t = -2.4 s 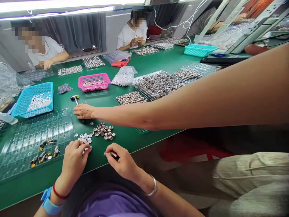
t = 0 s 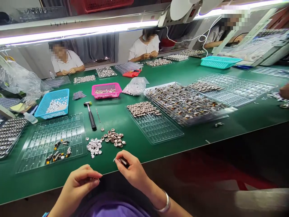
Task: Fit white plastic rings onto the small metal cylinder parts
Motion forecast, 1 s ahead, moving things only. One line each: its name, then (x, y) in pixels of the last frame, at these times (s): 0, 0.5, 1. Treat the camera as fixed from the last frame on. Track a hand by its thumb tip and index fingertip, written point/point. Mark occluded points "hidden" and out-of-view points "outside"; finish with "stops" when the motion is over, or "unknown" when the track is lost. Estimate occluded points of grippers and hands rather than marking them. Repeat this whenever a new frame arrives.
small black hand tool: (124, 162) (125, 170) (121, 186)
white plastic ring: (114, 160) (114, 170) (110, 183)
left hand: (100, 181)/(102, 179) (107, 180)/(108, 174) (106, 180)/(108, 176)
right hand: (117, 160)/(117, 163) (116, 170)/(116, 172) (114, 186)/(111, 188)

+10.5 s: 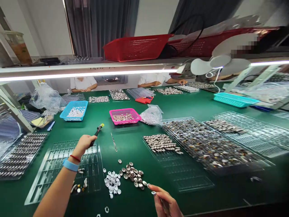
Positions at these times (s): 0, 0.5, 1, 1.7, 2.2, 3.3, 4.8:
small hammer with black handle and yellow tip: (96, 134) (57, 128) (61, 124) stops
blue plastic basket of white parts: (75, 111) (75, 111) (76, 108) (93, 115) (94, 112) (98, 120) (98, 120)
small black hand tool: (164, 205) hidden hidden (161, 197) (164, 199) (169, 209) (174, 214)
white plastic ring: (154, 193) (151, 188) (149, 183) (151, 186) (153, 187) (157, 196) (159, 200)
left hand: (95, 140)/(92, 140) (58, 133)/(56, 132) (84, 119)/(82, 115) (101, 129)/(100, 126) (99, 123)/(98, 120) unknown

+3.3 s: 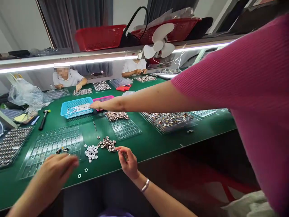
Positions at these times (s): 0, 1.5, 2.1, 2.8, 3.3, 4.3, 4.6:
small black hand tool: (125, 156) (126, 158) (126, 157) (129, 146) (129, 147) (138, 144) (138, 143)
white plastic ring: (118, 151) (119, 152) (119, 153) (120, 141) (121, 141) (132, 138) (131, 138)
right hand: (120, 152)/(119, 152) (122, 155)/(120, 153) (122, 156)/(121, 153) (124, 143)/(123, 143) (125, 143)/(123, 143) (134, 139)/(133, 140) (134, 139)/(133, 141)

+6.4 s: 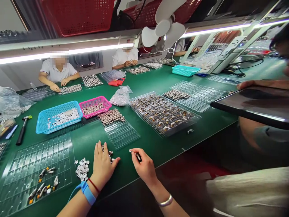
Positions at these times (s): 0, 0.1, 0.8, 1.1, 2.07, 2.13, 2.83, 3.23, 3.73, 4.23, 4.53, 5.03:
pile of small metal cylinder parts: (107, 154) (107, 153) hidden hidden hidden hidden (104, 151) (104, 150) (103, 149) (102, 151) (102, 150) (101, 154)
left hand: (116, 157)/(106, 144) (115, 154)/(108, 145) (110, 146)/(107, 143) (110, 147)/(107, 144) (109, 146)/(105, 144) (109, 146)/(105, 144) (108, 146)/(104, 144) (109, 147)/(105, 145) (109, 148)/(105, 146) (111, 150)/(108, 147) (110, 150)/(107, 149) (110, 156)/(110, 152)

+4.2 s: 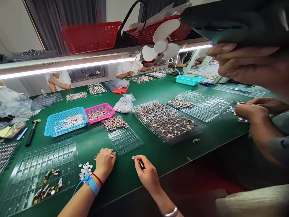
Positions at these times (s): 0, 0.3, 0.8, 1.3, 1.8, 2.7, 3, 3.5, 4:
small black hand tool: (141, 164) (141, 164) (142, 165) (143, 167) (143, 167) (145, 167) (131, 189) outside (119, 210)
white plastic ring: (133, 157) (134, 157) (134, 158) (134, 160) (134, 161) (136, 161) (120, 185) (106, 216) (108, 209)
pile of small metal cylinder parts: (106, 155) (106, 155) (105, 158) (108, 165) stops
left hand: (114, 155)/(112, 152) (114, 156)/(111, 154) (114, 161)/(114, 156) (90, 171)/(84, 162) (86, 175)/(81, 163) (96, 166)/(96, 167) (108, 189)/(106, 178) outside/(105, 211) outside/(87, 206)
right hand: (137, 159)/(135, 160) (137, 159)/(135, 160) (137, 160)/(135, 161) (137, 162)/(137, 162) (137, 163)/(137, 163) (138, 162)/(138, 162) (123, 185)/(123, 186) outside (110, 208)/(111, 210)

